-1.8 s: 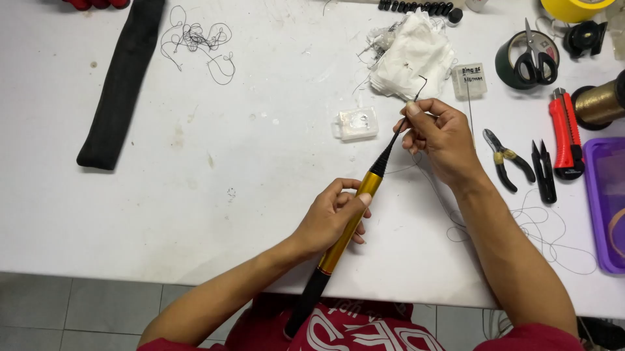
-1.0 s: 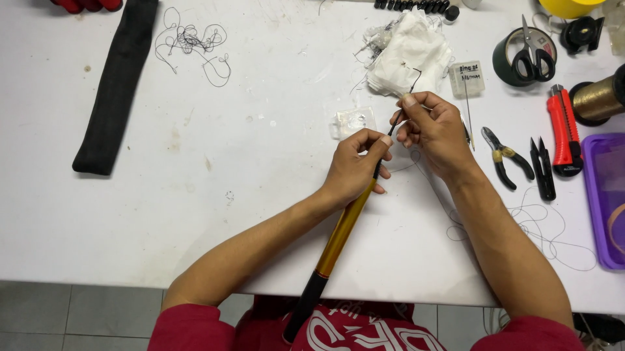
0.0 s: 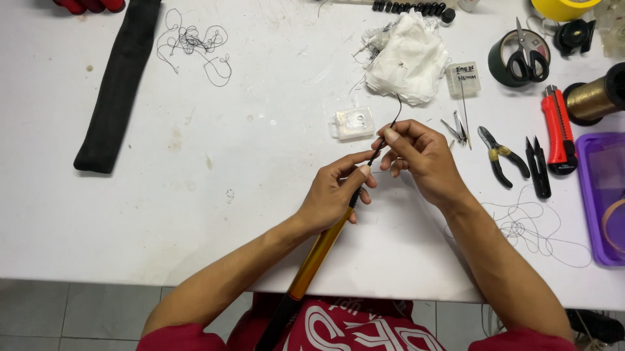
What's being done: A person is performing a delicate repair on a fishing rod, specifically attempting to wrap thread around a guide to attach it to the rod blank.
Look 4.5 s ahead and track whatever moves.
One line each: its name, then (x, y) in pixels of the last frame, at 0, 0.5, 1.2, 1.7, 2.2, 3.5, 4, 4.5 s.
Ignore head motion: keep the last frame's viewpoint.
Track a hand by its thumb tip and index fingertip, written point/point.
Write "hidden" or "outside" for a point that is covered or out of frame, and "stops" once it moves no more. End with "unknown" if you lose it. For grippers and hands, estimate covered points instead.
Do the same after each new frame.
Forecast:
gold and black fishing rod: (324, 245) (320, 249) (319, 248) (322, 249) (318, 247) (309, 244) (317, 254) (316, 256)
left hand: (366, 168)/(377, 153) (363, 177)/(374, 162) (362, 176)/(371, 159) (365, 176)/(372, 172) (364, 163)/(368, 172) (347, 159)/(353, 157) (365, 175)/(369, 172) (368, 180)/(372, 174)
right hand: (387, 131)/(379, 133) (390, 131)/(379, 141) (382, 144)/(372, 155) (383, 144)/(379, 149) (368, 148)/(369, 153) (393, 164)/(393, 166) (398, 166)/(387, 143) (392, 170)/(394, 152)

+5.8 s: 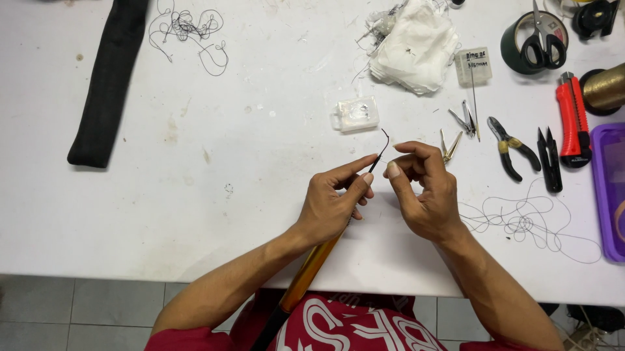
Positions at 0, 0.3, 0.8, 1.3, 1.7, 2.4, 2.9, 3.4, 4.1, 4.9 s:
left hand: (370, 176)/(377, 157) (368, 174)/(374, 157) (368, 173)/(377, 157) (370, 176)/(381, 159) (370, 177)/(382, 159) (372, 178)/(379, 165) (368, 150)/(376, 158) (381, 145)/(379, 161) (373, 162)/(377, 171) (378, 166)/(381, 176)
right hand: (394, 167)/(397, 148) (394, 169)/(399, 147) (396, 166)/(381, 151) (394, 166)/(380, 156) (390, 162)/(376, 154) (383, 162)/(381, 162) (384, 156)/(383, 157) (384, 158)/(384, 158) (386, 172)/(383, 176) (397, 172)/(393, 180)

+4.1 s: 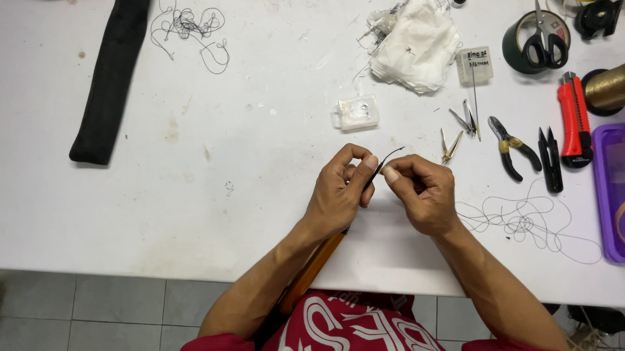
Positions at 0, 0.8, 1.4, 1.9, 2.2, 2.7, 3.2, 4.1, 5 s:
left hand: (373, 159)/(377, 169) (378, 163)/(381, 173) (381, 165)/(381, 175) (381, 167)/(382, 174) (382, 167)/(383, 175) (381, 166)/(382, 175) (382, 167)/(384, 176) (381, 169)/(385, 178) (380, 190)/(375, 159)
right hand: (386, 169)/(383, 174) (397, 170)/(393, 177) (394, 176)/(394, 182) (394, 178)/(394, 184) (395, 178)/(393, 185) (397, 179)/(394, 185) (398, 180)/(394, 184) (395, 176)/(390, 182) (389, 169)/(390, 178)

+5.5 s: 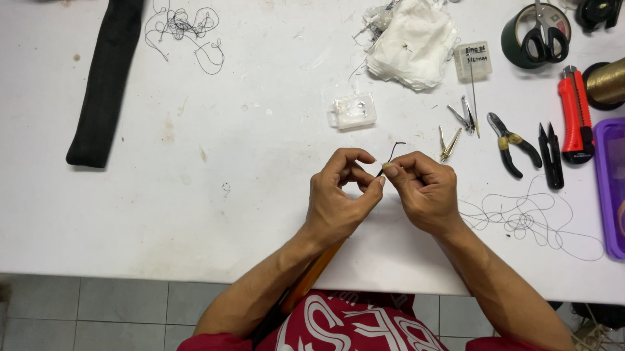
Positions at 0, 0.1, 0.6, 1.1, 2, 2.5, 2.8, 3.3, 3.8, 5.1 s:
left hand: (380, 182)/(372, 163) (381, 180)/(376, 163) (379, 175)/(381, 162) (376, 169)/(377, 155) (376, 164)/(384, 153) (374, 166)/(385, 156) (381, 173)/(387, 158) (380, 167)/(388, 157) (377, 167)/(385, 159) (379, 165)/(392, 164)
right hand: (387, 165)/(389, 174) (386, 164)/(387, 173) (394, 164)/(390, 174) (398, 167)/(397, 176) (402, 165)/(401, 174) (405, 162)/(405, 172) (405, 161)/(404, 170) (402, 162)/(403, 172) stops

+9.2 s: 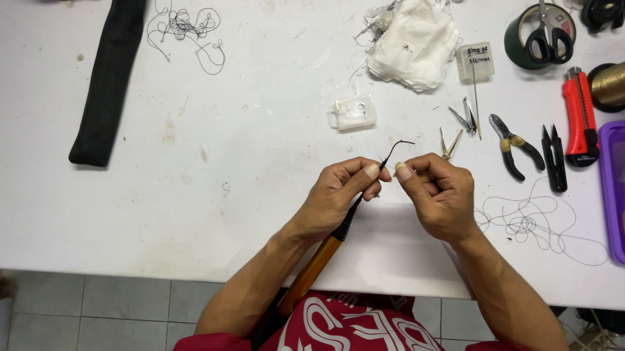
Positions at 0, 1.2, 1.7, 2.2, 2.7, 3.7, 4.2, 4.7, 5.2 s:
gold and black fishing rod: (321, 257) (322, 258) (321, 258) (317, 259) (315, 260) (312, 266) (313, 262) stops
long thin black thread: (524, 221) (525, 221) (525, 223) (522, 225) (519, 226) (514, 237) (517, 236) stops
gold nail clipper: (449, 145) (449, 145) (449, 145) (449, 145) (449, 145) hidden hidden (450, 145) (424, 161)
left hand: (374, 167)/(391, 175) (375, 166)/(388, 175) (381, 170)/(387, 177) (378, 173)/(384, 178) (376, 172)/(381, 178) (375, 178)/(378, 184) (375, 173)/(380, 175) (375, 175)/(375, 183) (375, 174)/(378, 182)
right hand: (399, 169)/(399, 179) (400, 171)/(399, 180) (397, 171)/(396, 180) (394, 168)/(391, 177) (394, 166)/(394, 175) (381, 159)/(375, 164) (389, 157)/(391, 161) (430, 145)/(455, 150) (434, 154)/(435, 158)

